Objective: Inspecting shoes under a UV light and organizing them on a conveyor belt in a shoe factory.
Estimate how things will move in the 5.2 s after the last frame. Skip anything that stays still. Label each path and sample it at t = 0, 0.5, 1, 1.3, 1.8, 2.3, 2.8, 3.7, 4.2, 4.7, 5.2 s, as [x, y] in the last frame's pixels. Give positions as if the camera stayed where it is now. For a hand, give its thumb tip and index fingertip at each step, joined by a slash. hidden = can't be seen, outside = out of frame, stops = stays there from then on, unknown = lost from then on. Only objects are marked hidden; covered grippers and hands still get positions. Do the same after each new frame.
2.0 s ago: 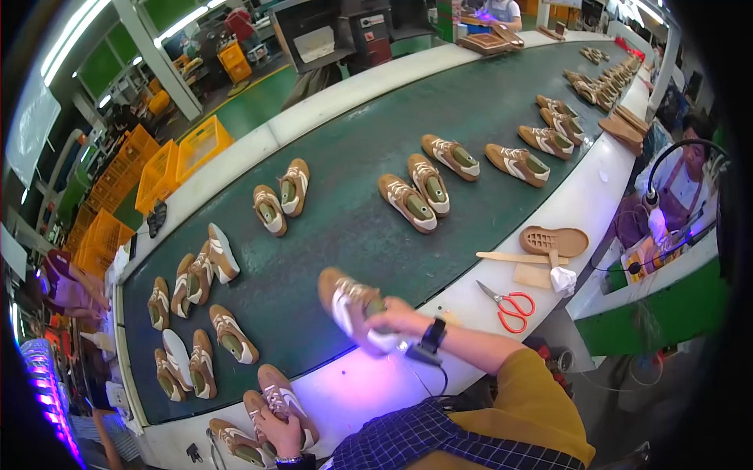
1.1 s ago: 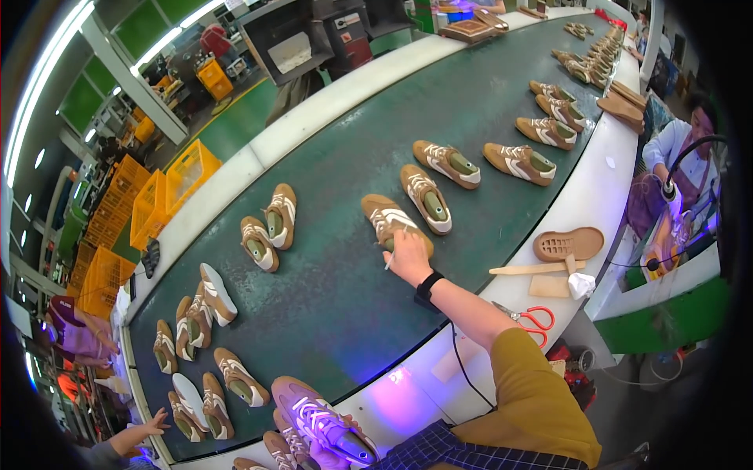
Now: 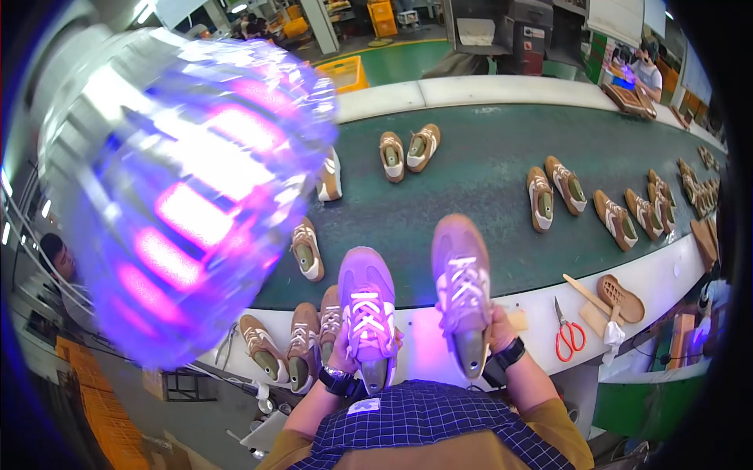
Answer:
brown sneaker with white stripes: [368, 315] [361, 344] [364, 342] [351, 301] [348, 300] [352, 300] [364, 308] hidden hidden hidden [334, 246]
brown sneaker with white stripes: [462, 291] [421, 337] [422, 343] [449, 286] [455, 290] [455, 291] [454, 294] [501, 294] [478, 305] [457, 314] [451, 287]
left hand: [339, 318]/[388, 321] [327, 354]/[365, 345] [327, 342]/[363, 320] [327, 304]/[347, 281] [327, 305]/[339, 289] [327, 304]/[343, 293] [329, 308]/[345, 295] [327, 306]/[341, 294] [319, 309]/[327, 293] [305, 255]/[332, 247] [322, 308]/[326, 307]
right hand: [487, 305]/[455, 290] [450, 346]/[413, 326] [439, 353]/[410, 321] [466, 287]/[446, 268] [462, 291]/[454, 274] [461, 293]/[452, 278] [459, 296]/[449, 284] [456, 293]/[447, 282] [456, 294]/[451, 280] [469, 298]/[450, 290] [470, 279]/[450, 273]

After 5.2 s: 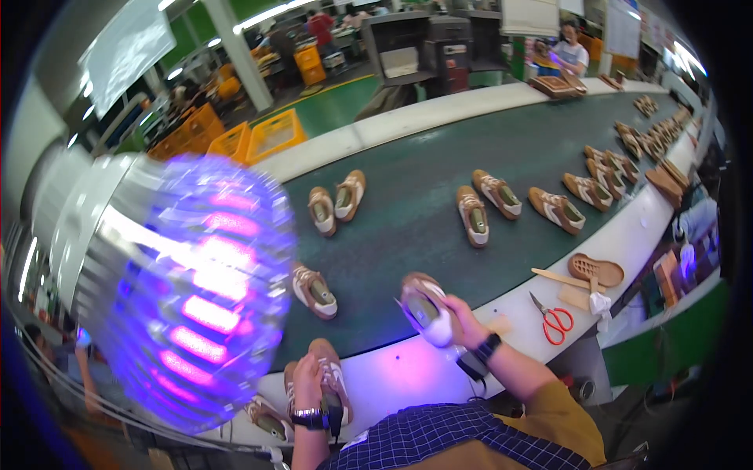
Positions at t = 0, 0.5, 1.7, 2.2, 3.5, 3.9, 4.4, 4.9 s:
brown sneaker with white stripes: [426, 309] [380, 206] stops
brown sneaker with white stripes: [473, 215] [473, 215] [465, 264] [418, 352] [399, 361] [414, 374] [431, 341] [435, 318]
brown sneaker with white stripes: [332, 378] [332, 378] [330, 378] [346, 377] [364, 371] [363, 383] [353, 368] [335, 355]
left hand: [309, 358]/[312, 356] [336, 363]/[344, 362] [342, 402]/[314, 394] [355, 394]/[338, 385] [338, 378]/[355, 356] [350, 409]/[355, 369] [336, 373]/[350, 349] [312, 362]/[317, 344]
right hand: [440, 297]/[420, 296] [406, 260]/[401, 271] [487, 273]/[473, 270] [441, 352]/[422, 345] [418, 391]/[429, 346] [446, 384]/[409, 353] [442, 334]/[420, 323] [446, 313]/[436, 302]

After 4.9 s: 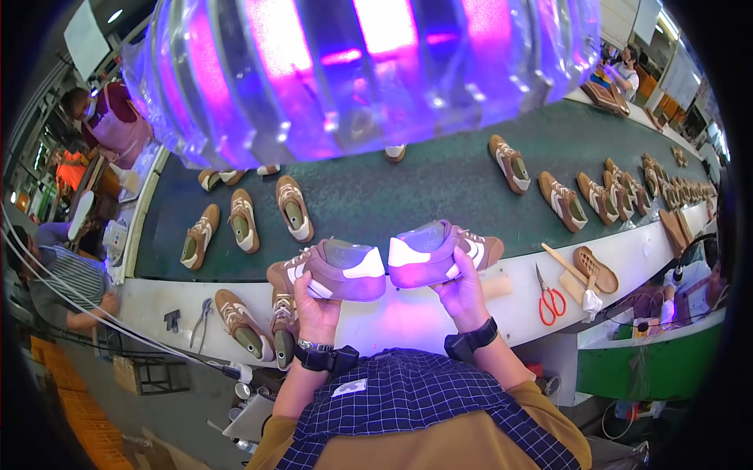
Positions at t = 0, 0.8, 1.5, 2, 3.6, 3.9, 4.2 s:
brown sneaker with white stripes: [442, 255] [440, 260] [432, 280] [436, 315] [411, 142] stops
brown sneaker with white stripes: [509, 163] [509, 163] hidden hidden [493, 163] [494, 172] [482, 229]
brown sneaker with white stripes: [329, 271] [331, 270] [339, 286] hidden [308, 225] stops
left hand: [307, 273]/[314, 255] [306, 271]/[316, 257] [301, 270]/[312, 261] [296, 224]/[314, 213] [332, 311]/[334, 314] [338, 311]/[339, 311] [285, 320]/[263, 312]
right hand: [459, 250]/[447, 238] [455, 255]/[444, 245] [454, 257]/[444, 253] [462, 267]/[445, 257] [492, 176]/[504, 172] [496, 182]/[499, 181] [493, 243]/[489, 237]

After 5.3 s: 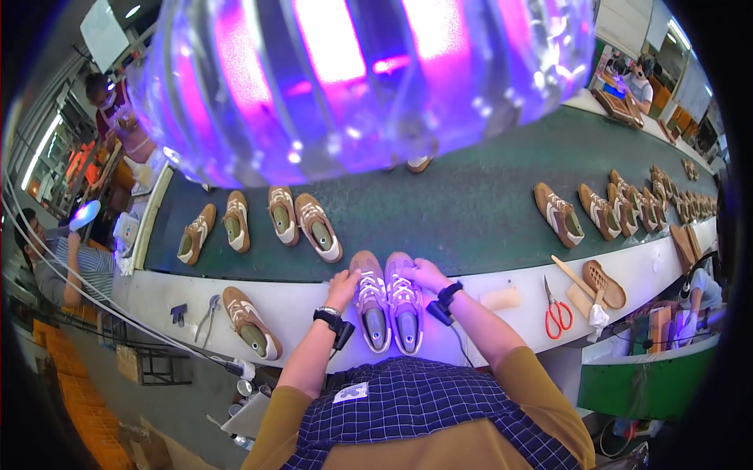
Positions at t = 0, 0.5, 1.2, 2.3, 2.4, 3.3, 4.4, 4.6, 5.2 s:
brown sneaker with white stripes: [405, 302] [412, 318] [451, 265] [453, 270] [453, 270] [453, 274] [447, 287] [443, 291] [444, 282]
brown sneaker with white stripes: [371, 300] [372, 308] [345, 277] [343, 279] [343, 279] [344, 283] [322, 327] stops
brown sneaker with white stripes: [251, 323] [251, 323] [251, 323] [251, 323] [251, 323] [251, 323] [251, 323] [254, 323] [269, 292]
left hand: [356, 276]/[350, 273] [363, 319]/[375, 293] [324, 276]/[338, 256] [325, 281]/[335, 268] [325, 282]/[335, 268] [326, 285]/[335, 272] [283, 332]/[271, 327] [269, 330]/[242, 336] [275, 336]/[268, 297]
right hand: [401, 269]/[413, 263] [427, 329]/[400, 293] [472, 257]/[447, 246] [468, 266]/[455, 257] [468, 266]/[455, 257] [467, 270]/[454, 261] [465, 266]/[442, 259] [461, 269]/[436, 264] [462, 274]/[436, 266]

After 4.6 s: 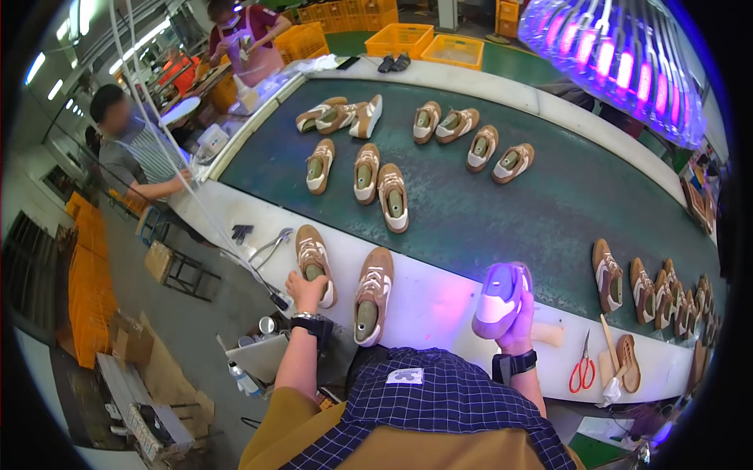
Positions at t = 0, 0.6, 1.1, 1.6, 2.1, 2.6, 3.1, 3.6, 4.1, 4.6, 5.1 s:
brown sneaker with white stripes: [502, 300] [510, 290] [530, 296] [529, 305] [548, 284] [546, 291] [545, 292] [544, 293] [542, 295] [533, 297] [528, 332]
brown sneaker with white stripes: [314, 264] [353, 237] [502, 261] [484, 287] [458, 264] [441, 260] [443, 261] [442, 261] [437, 263] [439, 275] [412, 297]
left hand: [323, 277]/[294, 273] [339, 281]/[345, 244] [460, 314]/[460, 239] [468, 306]/[481, 277] [443, 268]/[461, 254] [430, 256]/[436, 241] [432, 256]/[439, 245] [432, 257]/[439, 248] [431, 260]/[437, 250] [425, 264]/[438, 253] [396, 294]/[411, 296]
right hand: [526, 285]/[506, 273] [528, 289]/[507, 273] [545, 308]/[517, 280] [554, 312]/[517, 293] [565, 286]/[549, 265] [561, 293]/[547, 278] [559, 294]/[544, 279] [558, 295]/[543, 281] [555, 296]/[541, 283] [550, 296]/[536, 284] [536, 324]/[519, 319]

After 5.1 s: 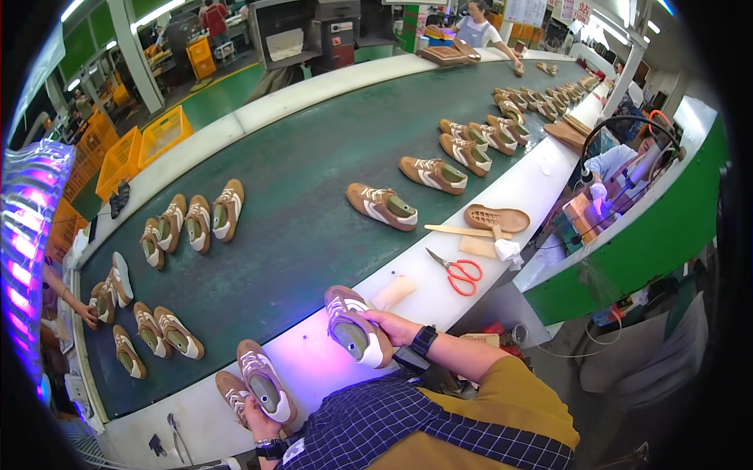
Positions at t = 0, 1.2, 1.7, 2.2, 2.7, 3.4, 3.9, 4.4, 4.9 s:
brown sneaker with white stripes: [358, 325] [369, 313] [368, 312] [375, 311] [303, 301] [319, 331] [337, 289] stops
brown sneaker with white stripes: [381, 206] [371, 207] [295, 310] [280, 356] [261, 349] [265, 360] [244, 351] [246, 346] [248, 345]
brown sneaker with white stripes: [266, 382] [258, 362] stops
left hand: [253, 393]/[264, 383] [301, 344]/[300, 338] [277, 331]/[290, 312] [259, 367]/[288, 341] [243, 360]/[264, 331] [249, 366]/[268, 347] [231, 357]/[232, 337] [237, 355]/[242, 339] [238, 354]/[244, 339]
right hand: [358, 312]/[345, 320] [379, 218]/[376, 217] [364, 329]/[346, 296] [387, 332]/[389, 307] [323, 354]/[325, 306] [330, 349]/[299, 330] [336, 285]/[321, 277] [340, 284]/[326, 278] [341, 284]/[328, 279]

